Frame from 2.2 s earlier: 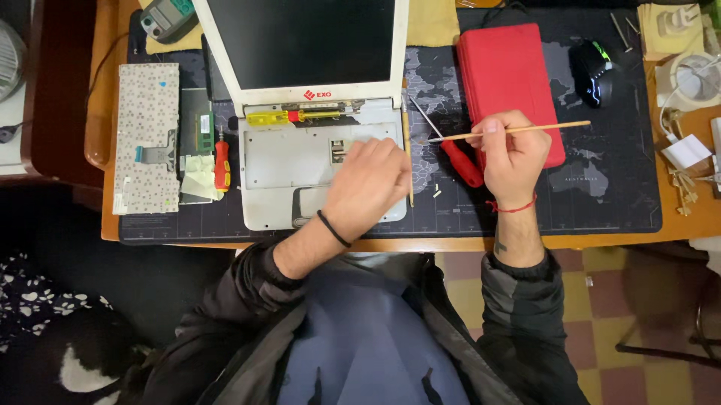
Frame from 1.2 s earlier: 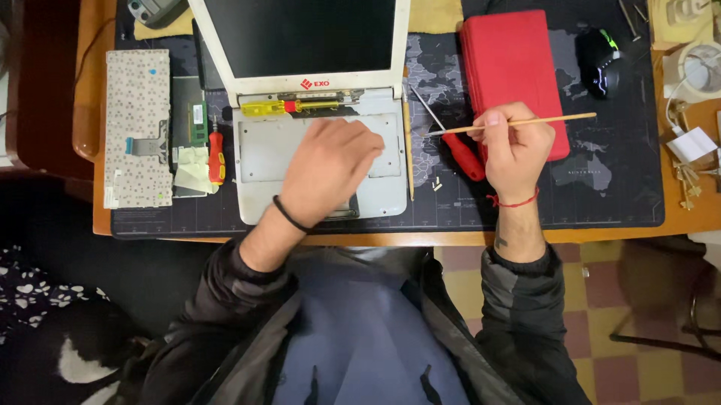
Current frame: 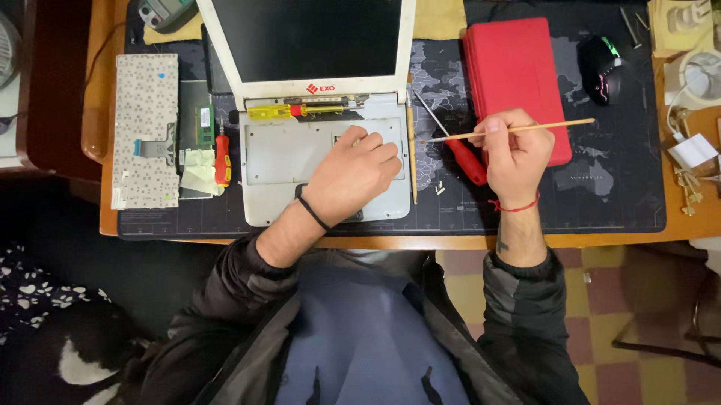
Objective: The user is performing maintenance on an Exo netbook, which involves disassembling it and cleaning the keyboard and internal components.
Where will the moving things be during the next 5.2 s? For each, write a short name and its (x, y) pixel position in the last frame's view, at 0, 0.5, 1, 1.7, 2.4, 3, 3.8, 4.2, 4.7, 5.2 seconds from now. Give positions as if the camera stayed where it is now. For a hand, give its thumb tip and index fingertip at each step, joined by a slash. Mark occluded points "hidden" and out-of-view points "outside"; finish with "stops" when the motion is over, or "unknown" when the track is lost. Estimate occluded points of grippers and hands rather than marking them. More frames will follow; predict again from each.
thin wooden-handled paintbrush: (511, 130) (512, 127) (499, 134) (467, 145) (471, 133) (461, 124) (451, 118) (434, 132) (458, 115) (453, 131)
left hand: (395, 166)/(388, 168) (434, 194)/(435, 186) (355, 159)/(354, 155) (352, 162)/(344, 166) (352, 166)/(354, 163) (307, 165)/(324, 155) (281, 168)/(278, 175) (256, 163)/(277, 158) (264, 162)/(281, 158) (262, 165)/(281, 157)
right hand: (494, 112)/(479, 130) (495, 111)/(481, 130) (484, 117)/(470, 134) (443, 141)/(437, 157) (452, 124)/(442, 150) (440, 116)/(433, 144) (432, 112)/(428, 140) (409, 132)/(407, 153) (434, 114)/(427, 142) (428, 129)/(427, 157)

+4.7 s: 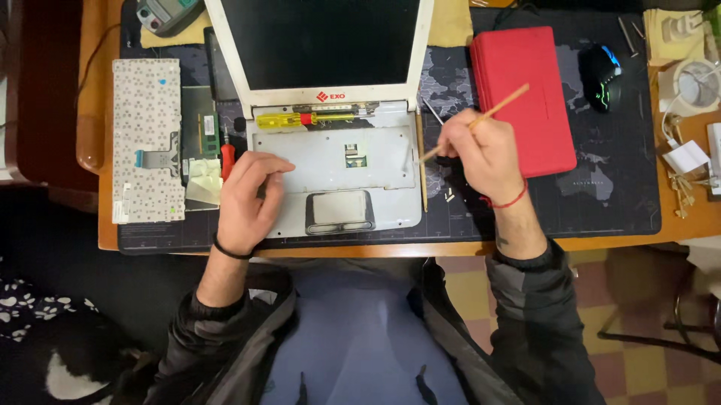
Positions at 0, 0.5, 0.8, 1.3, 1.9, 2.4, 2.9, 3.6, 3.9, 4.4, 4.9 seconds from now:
thin wooden-handled paintbrush: (472, 124) (468, 140) (461, 148) (458, 131) (450, 116) (458, 113) (466, 128) (457, 131) (462, 125) (448, 131) (450, 129)
right hand: (448, 123)/(440, 150) (443, 139)/(440, 165) (436, 145)/(439, 170) (425, 128)/(432, 158) (424, 123)/(418, 150) (429, 114)/(419, 135) (448, 126)/(434, 140) (437, 127)/(429, 141) (437, 123)/(428, 135) stops

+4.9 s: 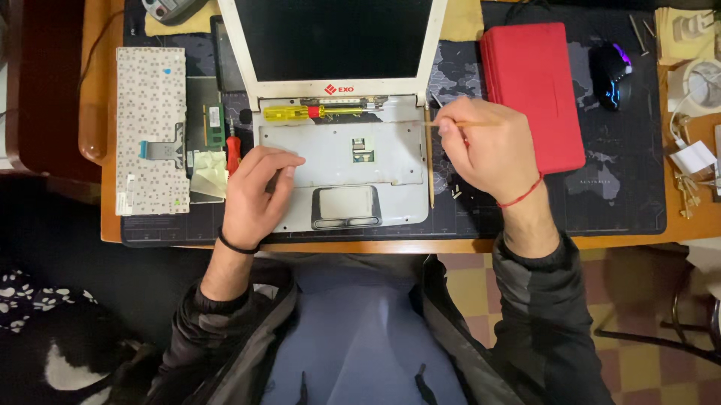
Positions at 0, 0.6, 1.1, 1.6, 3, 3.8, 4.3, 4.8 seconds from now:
thin wooden-handled paintbrush: (462, 124) (468, 123) (469, 130) (472, 147) (481, 121) (462, 132) (455, 140) (454, 141)
right hand: (445, 118)/(441, 128) (439, 123)/(433, 135) (443, 127)/(441, 144) (443, 144)/(439, 164) (462, 115)/(453, 138) (442, 126)/(437, 129) (433, 131)/(429, 135) (435, 134)/(436, 140)

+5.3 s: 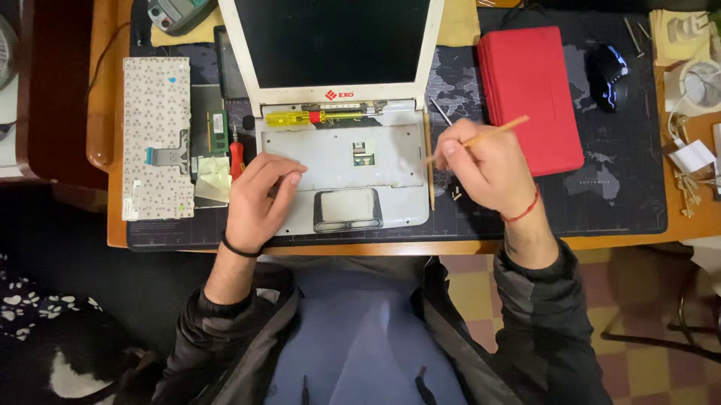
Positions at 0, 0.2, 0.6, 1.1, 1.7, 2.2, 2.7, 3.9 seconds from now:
thin wooden-handled paintbrush: (474, 141) (469, 148) (475, 162) (475, 145) (455, 127) (398, 146) (411, 135) (412, 149)
left hand: (296, 172)/(306, 169) (295, 172)/(305, 170) (290, 170)/(305, 168) (275, 172)/(305, 170) stops
right hand: (442, 141)/(437, 159) (444, 143)/(440, 156) (449, 159)/(441, 178) (449, 139)/(434, 156) (429, 133)/(424, 151) (378, 146)/(377, 160) (391, 138)/(385, 155) (398, 151)/(392, 161)

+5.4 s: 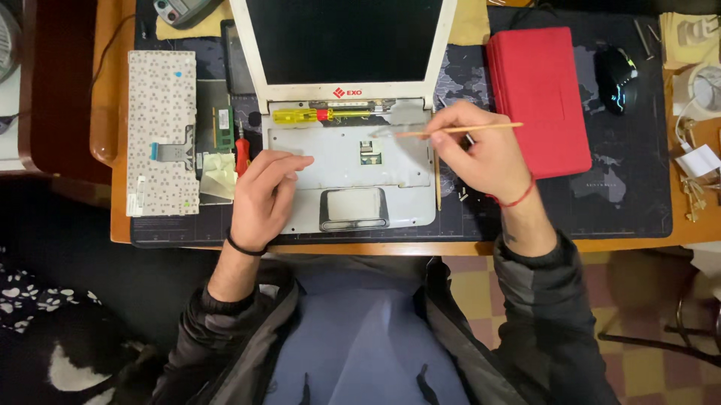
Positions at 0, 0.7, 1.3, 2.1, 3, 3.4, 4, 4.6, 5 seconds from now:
thin wooden-handled paintbrush: (452, 130) (447, 139) (467, 131) (499, 150) (492, 133) (496, 144) (481, 159) (496, 141) (497, 150)
left hand: (284, 170)/(311, 159) (285, 172)/(310, 163) (286, 171)/(312, 163) (296, 170)/(314, 163) (305, 173)/(318, 168) stops
right hand: (434, 133)/(428, 130) (421, 136)/(419, 141) (449, 131)/(446, 133) (475, 152)/(471, 165) (464, 131)/(454, 136) (474, 141)/(466, 151) (461, 157)/(458, 163) (466, 148)/(466, 161) (481, 148)/(472, 158)

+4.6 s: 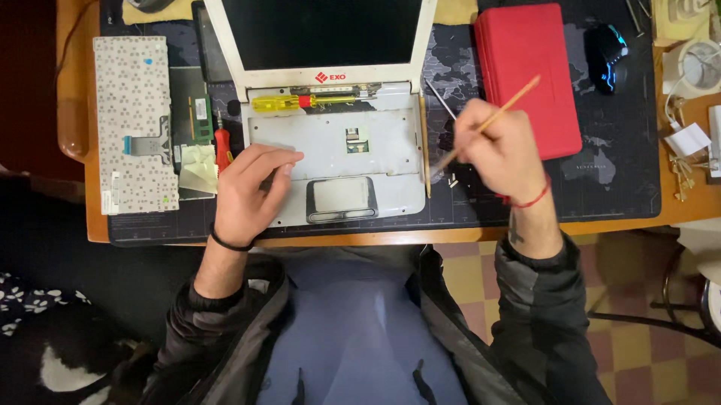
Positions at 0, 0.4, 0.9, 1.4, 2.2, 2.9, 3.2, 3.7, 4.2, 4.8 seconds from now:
thin wooden-handled paintbrush: (484, 125) (486, 134) (491, 131) (483, 115) (496, 146) (498, 164) (506, 163) (502, 171) (508, 165) (459, 164)
right hand: (455, 133)/(455, 146) (470, 132)/(461, 143) (464, 134)/(456, 148) (459, 119)/(448, 134) (482, 144)/(470, 155) (483, 159)/(472, 170) (494, 161)/(483, 169) (489, 171)/(480, 180) (493, 162)/(481, 173) (449, 165)/(438, 172)

